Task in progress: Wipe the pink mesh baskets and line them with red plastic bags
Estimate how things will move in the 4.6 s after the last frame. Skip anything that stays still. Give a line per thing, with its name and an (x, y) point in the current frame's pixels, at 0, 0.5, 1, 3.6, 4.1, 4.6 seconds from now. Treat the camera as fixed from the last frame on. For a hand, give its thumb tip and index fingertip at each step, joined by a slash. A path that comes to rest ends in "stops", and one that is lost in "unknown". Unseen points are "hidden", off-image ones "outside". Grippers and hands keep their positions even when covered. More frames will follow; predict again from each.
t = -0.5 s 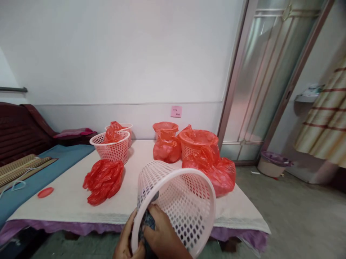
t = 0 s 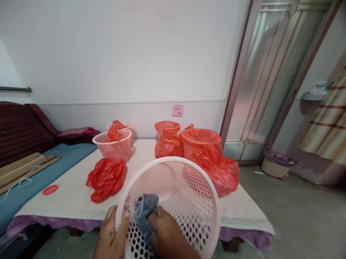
pink mesh basket: (169, 209) (154, 214) (156, 209) (173, 212) stops
blue-gray cloth: (145, 214) (162, 185) (164, 210) (155, 204) (160, 201) (164, 198)
left hand: (128, 212)/(131, 203) (127, 201)/(133, 192) (127, 200)/(133, 189) (136, 225)/(139, 209) unknown
right hand: (157, 231)/(147, 220) (176, 195)/(170, 194) (168, 205)/(162, 208) (154, 187)/(156, 188) unknown

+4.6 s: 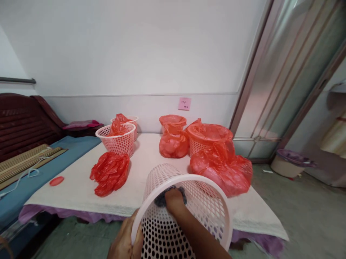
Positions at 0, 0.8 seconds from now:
pink mesh basket: (180, 214) (144, 185)
left hand: (138, 228)/(142, 210) (124, 203)/(125, 204)

